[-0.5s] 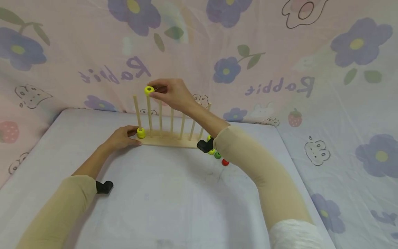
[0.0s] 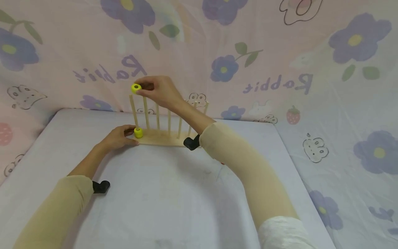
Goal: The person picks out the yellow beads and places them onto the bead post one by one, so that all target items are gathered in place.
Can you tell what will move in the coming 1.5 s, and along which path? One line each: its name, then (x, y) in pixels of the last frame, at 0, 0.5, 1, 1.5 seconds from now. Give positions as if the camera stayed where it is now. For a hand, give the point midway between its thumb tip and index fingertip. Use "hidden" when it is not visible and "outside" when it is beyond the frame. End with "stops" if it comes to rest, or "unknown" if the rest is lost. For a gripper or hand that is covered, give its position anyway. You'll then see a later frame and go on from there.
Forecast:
yellow bead: (136, 88) (131, 89) (130, 92) (130, 94)

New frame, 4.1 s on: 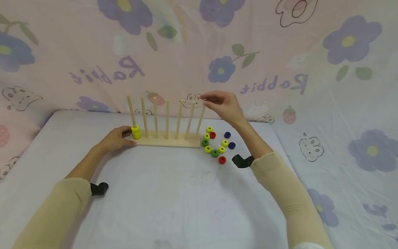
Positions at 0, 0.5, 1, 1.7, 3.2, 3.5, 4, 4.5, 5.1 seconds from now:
yellow bead: (225, 143) (225, 143) (225, 143) (225, 143) (225, 142) (224, 142) (227, 138) (228, 134) (226, 127)
right hand: (205, 100) (217, 112) (227, 125) (231, 136) (227, 143) (226, 142) (228, 138) (230, 133) (228, 128)

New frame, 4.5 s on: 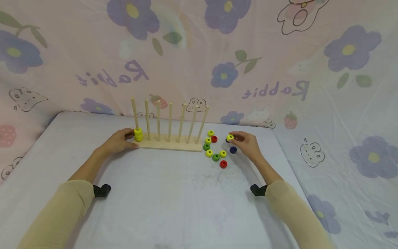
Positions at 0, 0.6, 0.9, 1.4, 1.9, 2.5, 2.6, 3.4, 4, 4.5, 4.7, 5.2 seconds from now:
yellow bead: (230, 138) (228, 131) (226, 126) (223, 117) (219, 108) (214, 102) (213, 102) (198, 97) (186, 97) (176, 97) (171, 96) (161, 95)
right hand: (232, 137) (230, 132) (227, 126) (225, 118) (220, 109) (215, 103) (214, 102) (198, 97) (186, 97) (176, 96) (171, 96) (161, 95)

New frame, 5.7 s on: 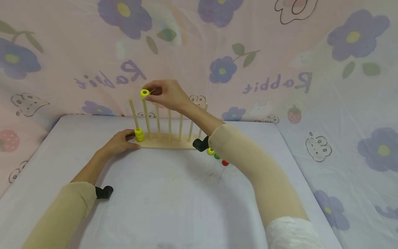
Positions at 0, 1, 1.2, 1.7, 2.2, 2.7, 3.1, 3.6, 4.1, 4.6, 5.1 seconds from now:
yellow bead: (145, 93) (129, 94) (129, 94) (128, 92) (126, 93) (128, 98) (135, 126) stops
right hand: (144, 94) (130, 94) (130, 94) (129, 93) (128, 95) (129, 100) (131, 99) (134, 90) (149, 87) (168, 86) (185, 89)

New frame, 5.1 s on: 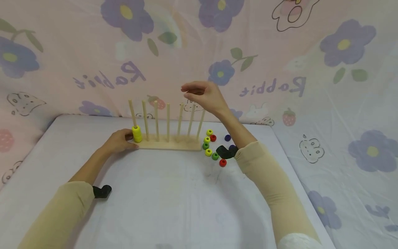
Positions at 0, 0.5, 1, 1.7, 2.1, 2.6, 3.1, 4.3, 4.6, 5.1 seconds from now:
right hand: (185, 91) (202, 93) (216, 99) (227, 119) (228, 131) (228, 142) (229, 150) (223, 154) stops

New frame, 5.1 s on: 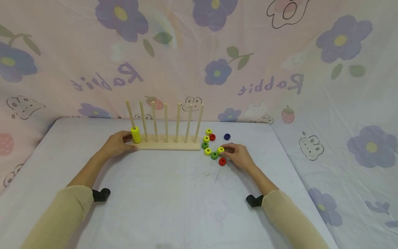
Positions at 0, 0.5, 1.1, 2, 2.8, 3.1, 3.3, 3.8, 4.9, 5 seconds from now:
yellow bead: (221, 150) (222, 143) (223, 135) (217, 120) (209, 104) (207, 96) (204, 92) (193, 89) (162, 88) (159, 88)
right hand: (223, 151) (225, 144) (225, 135) (219, 120) (211, 105) (208, 96) (205, 92) (194, 89) (161, 88) (159, 88)

